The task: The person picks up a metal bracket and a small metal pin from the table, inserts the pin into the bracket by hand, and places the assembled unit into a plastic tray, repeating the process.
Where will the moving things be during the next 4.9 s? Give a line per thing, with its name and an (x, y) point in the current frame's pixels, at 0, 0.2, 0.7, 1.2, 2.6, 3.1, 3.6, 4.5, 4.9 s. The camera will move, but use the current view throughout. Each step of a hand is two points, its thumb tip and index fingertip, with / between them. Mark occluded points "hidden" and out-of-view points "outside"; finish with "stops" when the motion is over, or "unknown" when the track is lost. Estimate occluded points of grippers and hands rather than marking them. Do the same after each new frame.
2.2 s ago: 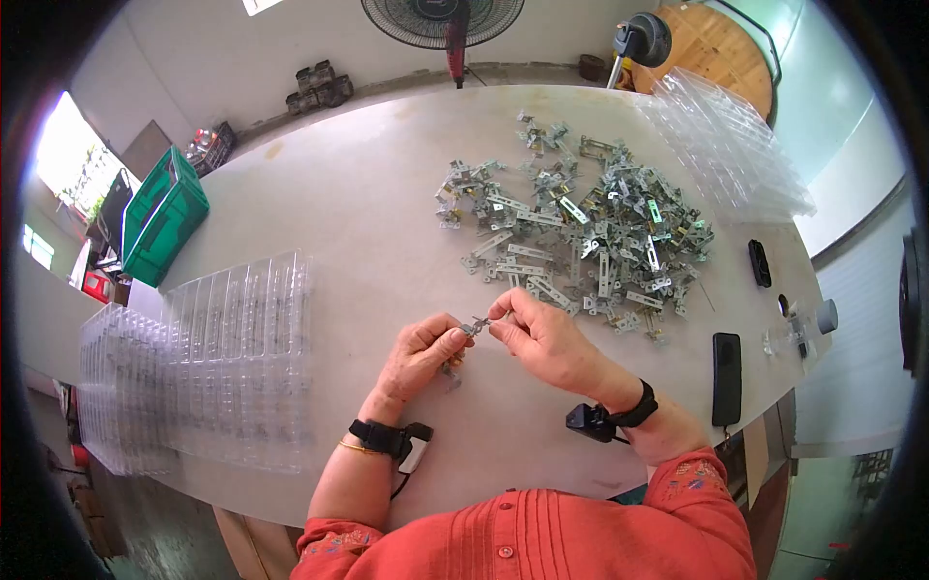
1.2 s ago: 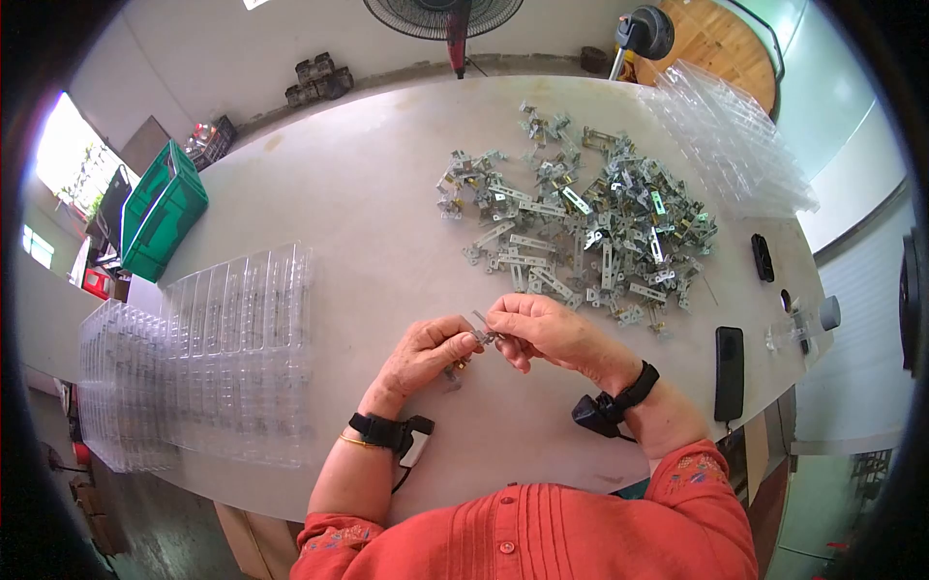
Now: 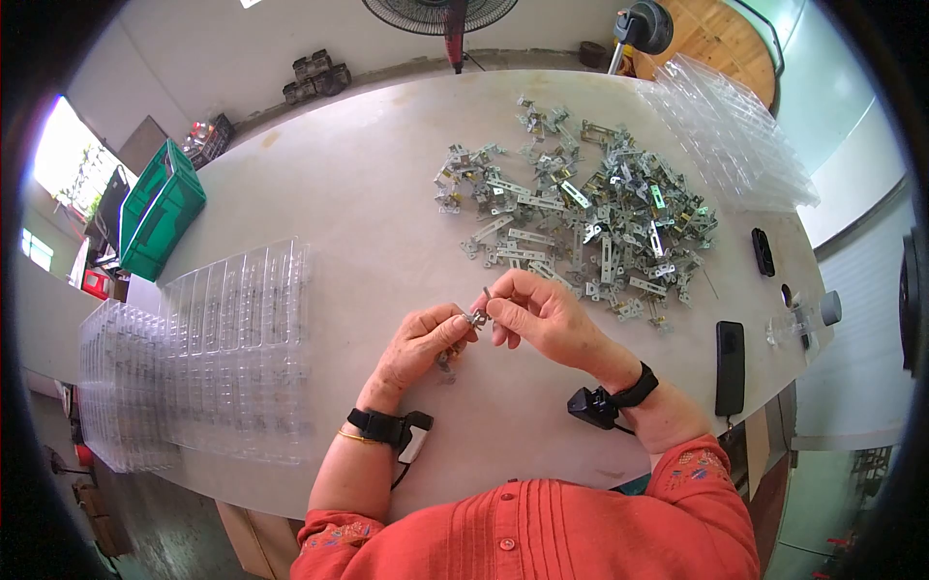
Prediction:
metal bracket: (459, 342) (458, 344) (455, 345) (470, 295) (444, 309) (450, 322) (450, 323) (473, 334) (443, 320)
thin metal pin: (488, 294) (478, 311) (482, 296) (507, 278) (480, 303) (475, 308) (478, 309) (477, 308) (479, 301)
left hand: (464, 317)/(469, 338) (463, 316)/(470, 338) (455, 307)/(466, 344) (458, 320)/(465, 284) (431, 289)/(456, 295) (447, 303)/(462, 304) (450, 305)/(462, 305) (479, 334)/(480, 336) (439, 298)/(455, 307)
right hand: (493, 307)/(490, 310) (486, 319)/(484, 317) (488, 309)/(486, 315) (521, 264)/(511, 270) (486, 311)/(486, 320) (482, 314)/(484, 321) (484, 315)/(485, 312) (483, 319)/(482, 320) (490, 305)/(488, 313)

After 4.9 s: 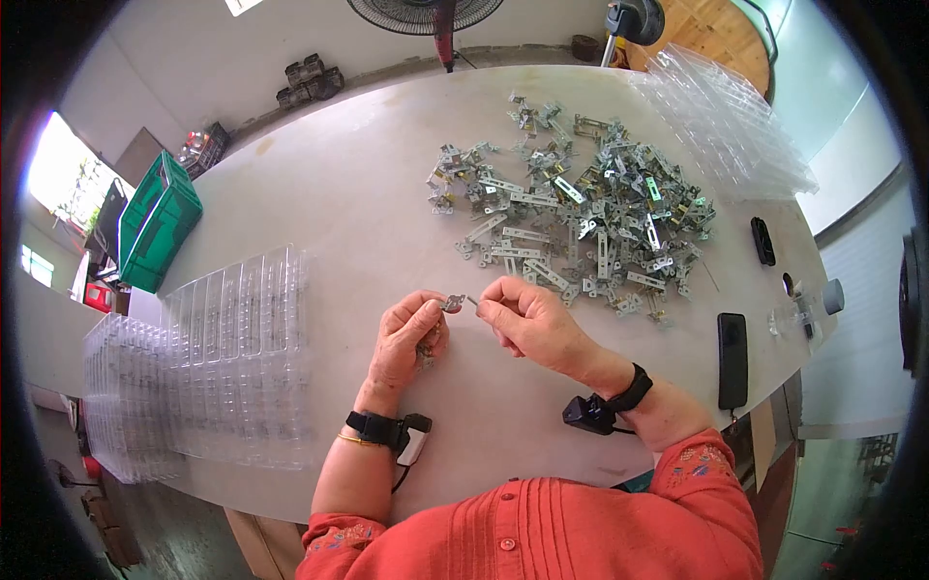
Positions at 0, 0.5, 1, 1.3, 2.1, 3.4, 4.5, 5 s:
metal bracket: (438, 322) (443, 326) (452, 330) (461, 335) (464, 321) (458, 296) (445, 289) (443, 300)
thin metal pin: (473, 302) (473, 306) (474, 309) (466, 310) (471, 312) (469, 316) (463, 343) (469, 352)
left hand: (433, 300)/(450, 308) (440, 305)/(456, 311) (454, 318)/(466, 319) (466, 329)/(473, 323) (473, 331)/(469, 315) (449, 308)/(457, 304) (445, 306)/(445, 297) (437, 316)/(427, 321)
right hand: (484, 305)/(483, 314) (484, 311)/(487, 317) (485, 313)/(488, 317) (488, 310)/(479, 314) (481, 312)/(481, 315) (483, 322)/(488, 320) (479, 345)/(481, 344) (485, 352)/(483, 348)

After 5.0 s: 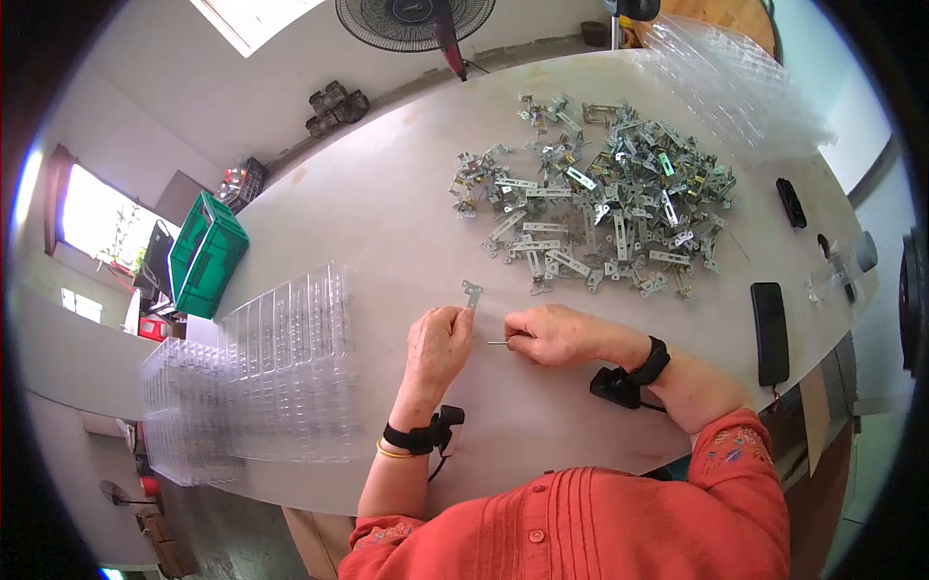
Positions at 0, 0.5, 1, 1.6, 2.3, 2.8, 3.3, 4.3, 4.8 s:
metal bracket: (472, 297) (460, 324) (417, 293) (215, 337) (222, 345) hidden hidden hidden hidden
metal bracket: hidden hidden hidden hidden hidden hidden hidden (482, 170) (459, 201)
left hand: (467, 313)/(460, 318) (460, 318)/(440, 326) (417, 310)/(401, 314) (224, 339)/(223, 344) (221, 352)/(221, 352) (221, 359)/(219, 360) (269, 225)/(270, 224) (487, 178)/(481, 162) (473, 201)/(464, 197)

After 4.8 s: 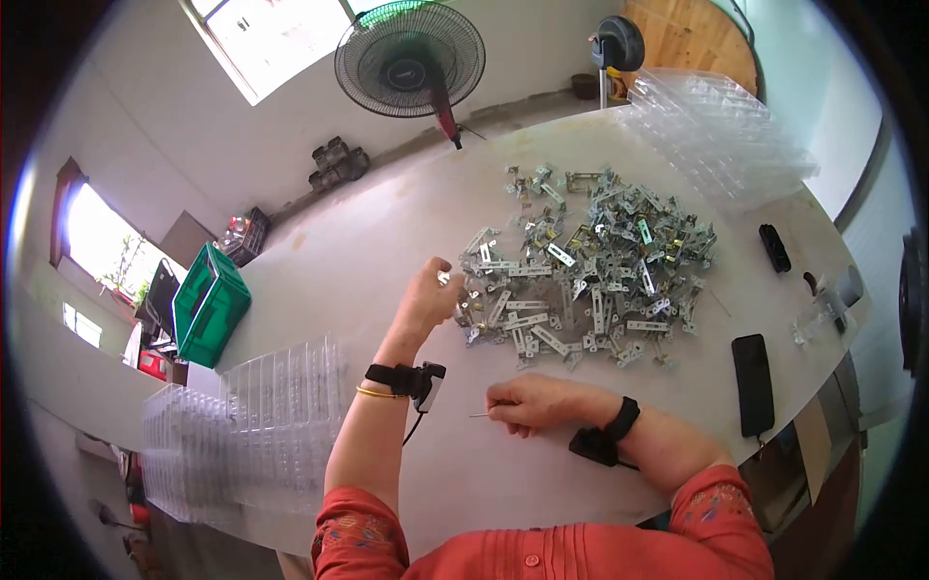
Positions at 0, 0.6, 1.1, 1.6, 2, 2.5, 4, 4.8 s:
thin metal pin: (479, 416) (478, 415) (480, 416) (478, 380) (479, 356) (481, 361) (490, 368) (482, 353)
metal bracket: (446, 280) (451, 297) (451, 274) (447, 366) (453, 373) (466, 374) (469, 374) (451, 364)
left hand: (458, 280)/(451, 274) (434, 292)/(446, 284) (439, 286)/(444, 280) (444, 359)/(460, 357) (451, 359)/(465, 371) (462, 367)/(469, 377) (465, 374)/(474, 384) (441, 360)/(461, 374)
right hand: (493, 415)/(501, 419) (494, 414)/(499, 420) (494, 414)/(501, 420) (492, 385)/(495, 394) (493, 363)/(493, 370) (492, 366)/(492, 369) (498, 352)/(501, 355) (491, 359)/(491, 364)

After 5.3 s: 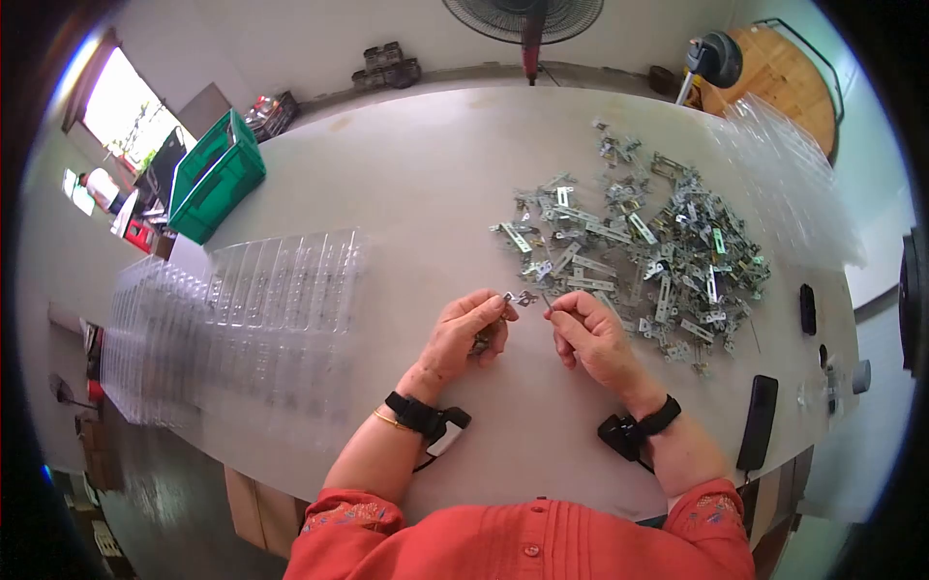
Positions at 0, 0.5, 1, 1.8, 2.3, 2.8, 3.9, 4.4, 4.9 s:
thin metal pin: (547, 302) (546, 306) (543, 310) (544, 311) (541, 309) (545, 315) (566, 291) (549, 302) (535, 323)
metal bracket: (498, 315) (501, 312) (503, 316) (505, 316) (515, 320) (531, 342) (528, 295) (507, 316) (511, 324)
left hand: (497, 295)/(512, 317) (499, 293)/(512, 316) (502, 295)/(512, 318) (504, 299)/(513, 320) (513, 312)/(520, 330) (524, 332)/(525, 351) (506, 307)/(526, 282) (497, 299)/(514, 318) (510, 307)/(513, 331)
right hand: (556, 314)/(551, 318) (555, 319)/(550, 321) (553, 322)/(551, 326) (553, 321)/(549, 326) (553, 321)/(543, 320) (549, 326)/(547, 332) (583, 292)/(574, 293) (555, 317)/(551, 322) (545, 330)/(544, 338)

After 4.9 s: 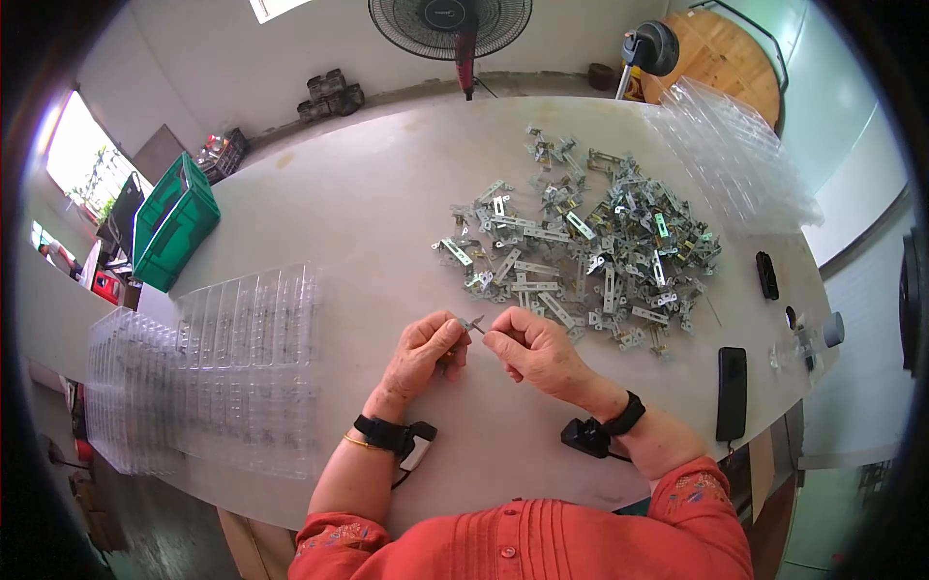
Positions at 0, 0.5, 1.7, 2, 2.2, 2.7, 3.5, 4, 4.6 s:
thin metal pin: (480, 331) (480, 333) (484, 325) (485, 324) (485, 326) (481, 324) (482, 326) (497, 307) (490, 328)
metal bracket: (459, 335) (467, 336) (452, 334) (453, 335) (454, 335) (475, 341) (470, 341) (483, 345) (478, 326)
left hand: (455, 319)/(462, 342) (468, 331)/(468, 352) (443, 313)/(454, 338) (448, 315)/(457, 340) (449, 316)/(458, 340) (470, 334)/(472, 354) (482, 347)/(468, 356) (468, 334)/(488, 341) (469, 333)/(472, 323)
right hand: (490, 336)/(492, 344) (488, 337)/(486, 332) (491, 333)/(491, 336) (492, 333)/(494, 338) (492, 334)/(496, 338) (498, 328)/(489, 330) (491, 335)/(489, 338) (506, 316)/(502, 319) (500, 335)/(504, 332)

